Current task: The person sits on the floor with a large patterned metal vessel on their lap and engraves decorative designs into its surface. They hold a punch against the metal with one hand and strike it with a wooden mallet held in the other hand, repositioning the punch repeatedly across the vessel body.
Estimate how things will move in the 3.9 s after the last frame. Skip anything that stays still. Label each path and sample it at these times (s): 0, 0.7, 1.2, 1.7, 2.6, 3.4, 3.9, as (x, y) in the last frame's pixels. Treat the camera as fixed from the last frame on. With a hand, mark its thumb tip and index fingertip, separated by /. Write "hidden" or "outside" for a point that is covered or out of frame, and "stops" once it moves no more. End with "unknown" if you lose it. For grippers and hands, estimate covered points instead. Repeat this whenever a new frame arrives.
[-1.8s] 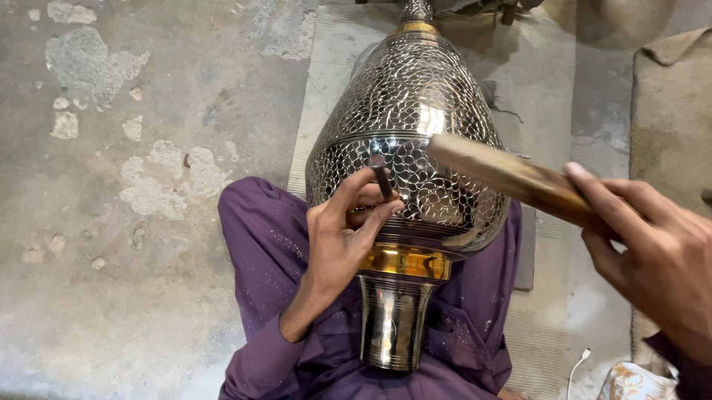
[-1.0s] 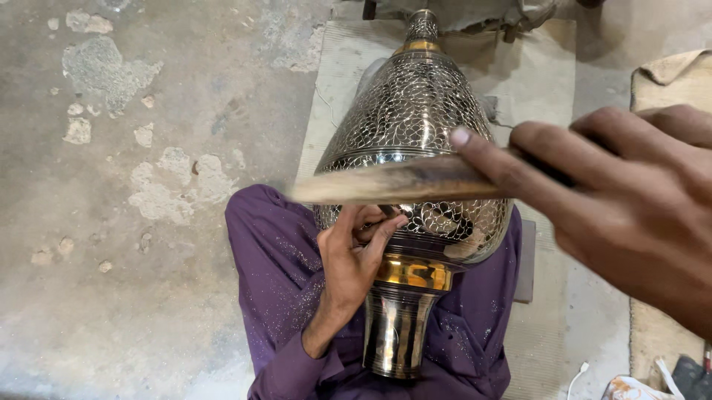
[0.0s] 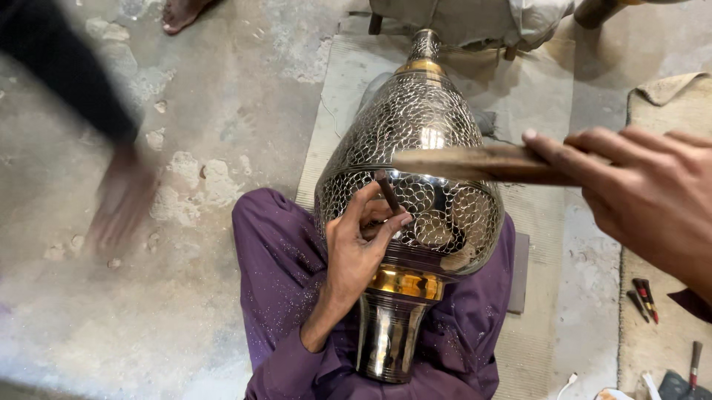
flat wooden mallet: (501, 164) (455, 147) (456, 138) (471, 142) (527, 238) (573, 253) (549, 224)
dark metal punch: (390, 197) (385, 202) (391, 202) (400, 201) (458, 243) (452, 233) (447, 226)
left hand: (404, 216)/(390, 186) (404, 223)/(386, 193) (408, 223)/(390, 193) (410, 221)/(399, 195) (426, 252)/(465, 239) (420, 243)/(453, 221) (419, 241)/(447, 209)
right hand: (570, 173)/(530, 138) (545, 172)/(506, 115) (573, 175)/(525, 103) (565, 171)/(521, 117) (560, 267)/(557, 230) (580, 255)/(602, 234) (606, 258)/(598, 213)

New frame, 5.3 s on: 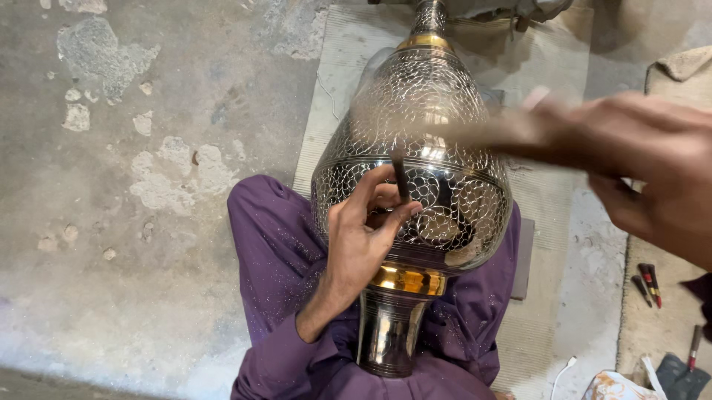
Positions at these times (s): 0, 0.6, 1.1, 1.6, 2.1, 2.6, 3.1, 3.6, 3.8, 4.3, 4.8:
flat wooden mallet: (489, 133) (472, 132) (460, 142) (489, 161) (599, 204) (551, 225) (612, 269) (619, 238) (592, 194) (515, 150) (528, 72)
dark metal punch: (402, 181) (387, 182) (385, 188) (406, 191) (409, 141) (458, 202) (464, 235) (462, 216) (453, 198) (414, 163) (383, 164)
left hand: (415, 208)/(403, 176) (410, 202)/(390, 180) (404, 208)/(383, 183) (406, 210)/(407, 181) (401, 180)/(410, 122) (421, 215)/(458, 192) (424, 238)/(464, 228) (422, 223)/(461, 206) (419, 216)/(449, 188) (408, 188)/(417, 156) (394, 196)/(386, 159)
right hand: (585, 163)/(538, 128) (583, 137)/(517, 86) (551, 143)/(482, 94) (590, 177)/(537, 125) (552, 266)/(608, 223) (493, 268)/(504, 265) (514, 268)/(530, 268) (513, 259)/(532, 261) (527, 240)/(540, 238) (527, 213)/(554, 173) (546, 157)/(538, 71)

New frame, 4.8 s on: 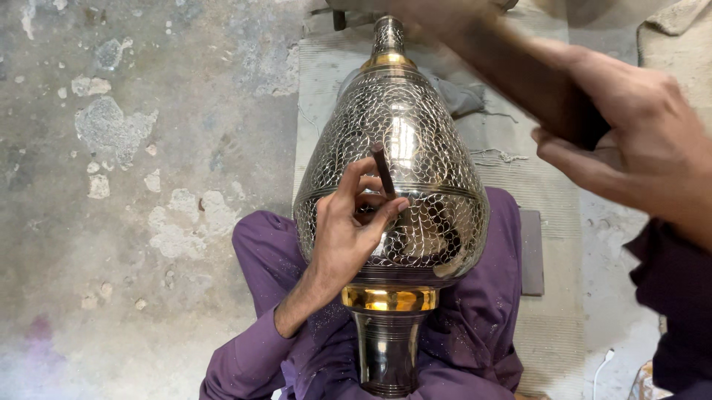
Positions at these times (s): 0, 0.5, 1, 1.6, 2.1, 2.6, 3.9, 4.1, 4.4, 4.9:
flat wooden mallet: (506, 61) (474, 63) (566, 95) (521, 195) (536, 179) (621, 211) (510, 104) (510, 80) (438, 138) (450, 139)
dark metal punch: (384, 172) (400, 171) (430, 182) (451, 207) (454, 186) (467, 214) (406, 172) (391, 176) (390, 182) (410, 182)
left hand: (400, 201)/(386, 167) (407, 200)/(401, 167) (413, 213)/(427, 171) (419, 229)/(451, 198) (427, 214)/(453, 176) (429, 231)/(468, 206) (412, 200)/(408, 166) (408, 203)/(392, 167) (405, 206)/(387, 174) (412, 208)/(408, 177)
right hand: (543, 140)/(515, 59) (544, 147)/(514, 94) (555, 195)/(556, 139) (536, 236)/(553, 212) (526, 256)/(565, 216) (524, 263)/(542, 259) (541, 183)/(567, 138) (549, 157)/(555, 92) (532, 147)/(498, 96) (553, 158)/(522, 102)

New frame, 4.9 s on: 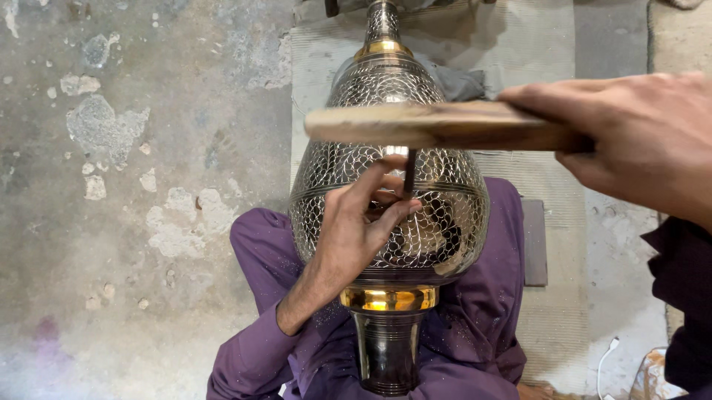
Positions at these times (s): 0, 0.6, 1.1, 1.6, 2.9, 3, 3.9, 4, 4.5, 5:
flat wooden mallet: (451, 126) (580, 165) (636, 223) (540, 208) (559, 218) (563, 217) (559, 154) (589, 124) (481, 82) (482, 128)
dark metal punch: (411, 171) (455, 186) (466, 211) (466, 203) (467, 202) (468, 205) (414, 154) (411, 156) (403, 158) (427, 163)
left hand: (413, 197)/(408, 166) (431, 220)/(455, 177) (426, 229)/(462, 204) (429, 219)/(469, 193) (430, 222)/(466, 193) (427, 219)/(468, 194) (412, 189)/(413, 150) (412, 190)/(409, 152) (408, 190)/(402, 151) (415, 195)/(426, 157)
right hand: (556, 142)/(524, 84) (545, 205)/(559, 179) (530, 244)/(555, 236) (529, 248)/(554, 232) (554, 254)/(576, 226) (553, 252)/(578, 230) (541, 234)/(579, 186) (540, 215)/(563, 187) (538, 156)/(525, 87) (554, 164)/(543, 101)

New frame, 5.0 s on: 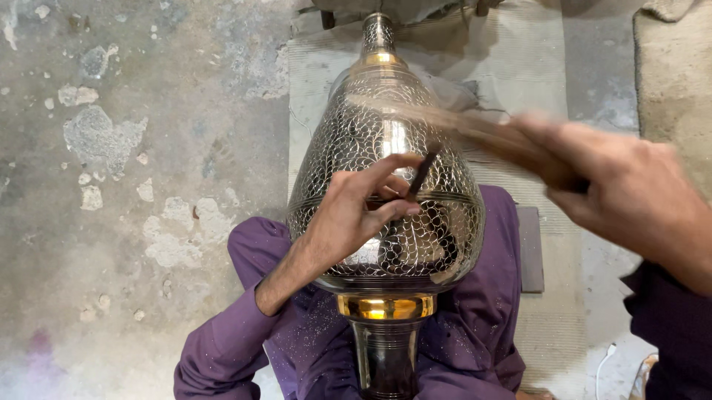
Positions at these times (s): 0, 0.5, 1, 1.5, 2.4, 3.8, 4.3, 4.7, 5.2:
flat wooden mallet: (478, 136) (512, 187) (534, 228) (618, 262) (609, 163) (491, 94) (457, 47) (441, 112) (494, 118)
dark metal punch: (424, 171) (454, 204) (459, 201) (468, 234) (447, 197) (391, 157) (387, 163) (397, 160) (421, 174)
left hand: (412, 203)/(423, 164) (427, 226)/(458, 193) (427, 220)/(463, 191) (427, 238)/(467, 224) (420, 225)/(447, 186) (400, 188)/(391, 152) (395, 194)/(387, 157) (398, 194)/(394, 154) (404, 202)/(420, 164)
right hand: (550, 171)/(537, 109) (550, 231)/(563, 207) (531, 267)/(548, 241) (528, 267)/(549, 254) (547, 224)/(576, 186) (538, 164)/(541, 95) (516, 127)/(487, 42) (530, 142)/(496, 87) (538, 180)/(548, 121)

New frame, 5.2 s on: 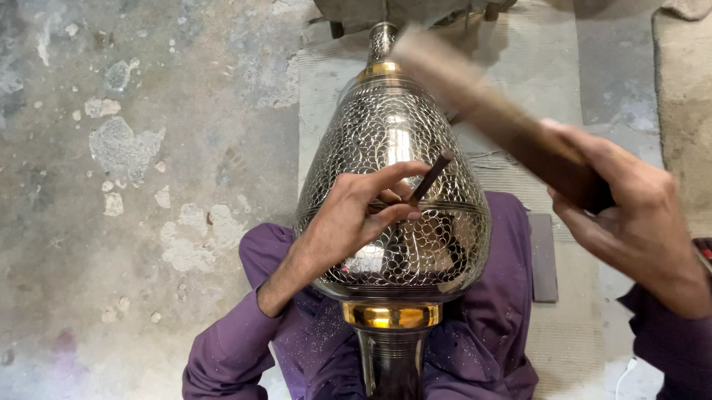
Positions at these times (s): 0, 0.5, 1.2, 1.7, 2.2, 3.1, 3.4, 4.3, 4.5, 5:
flat wooden mallet: (506, 122) (521, 170) (580, 198) (617, 229) (603, 101) (559, 57) (495, 135) (473, 124) (514, 80) (547, 147)
dark metal punch: (431, 179) (445, 189) (464, 217) (464, 213) (444, 174) (432, 168) (424, 171) (414, 164) (416, 164) (430, 172)
left hand: (414, 207)/(429, 169) (421, 216)/(445, 178) (425, 221)/(465, 212) (427, 222)/(463, 202) (426, 201)/(443, 166) (427, 199)/(431, 162) (423, 200)/(422, 171) (411, 195)/(412, 160) (410, 194)/(417, 158) (414, 200)/(431, 162)
right hand: (552, 185)/(562, 126) (554, 214)/(569, 167) (543, 247)/(590, 209) (536, 250)/(555, 234) (563, 203)/(591, 145) (587, 158)/(574, 90) (573, 164)/(556, 103) (556, 156)/(525, 100) (550, 165)/(529, 104) (559, 200)/(557, 145)

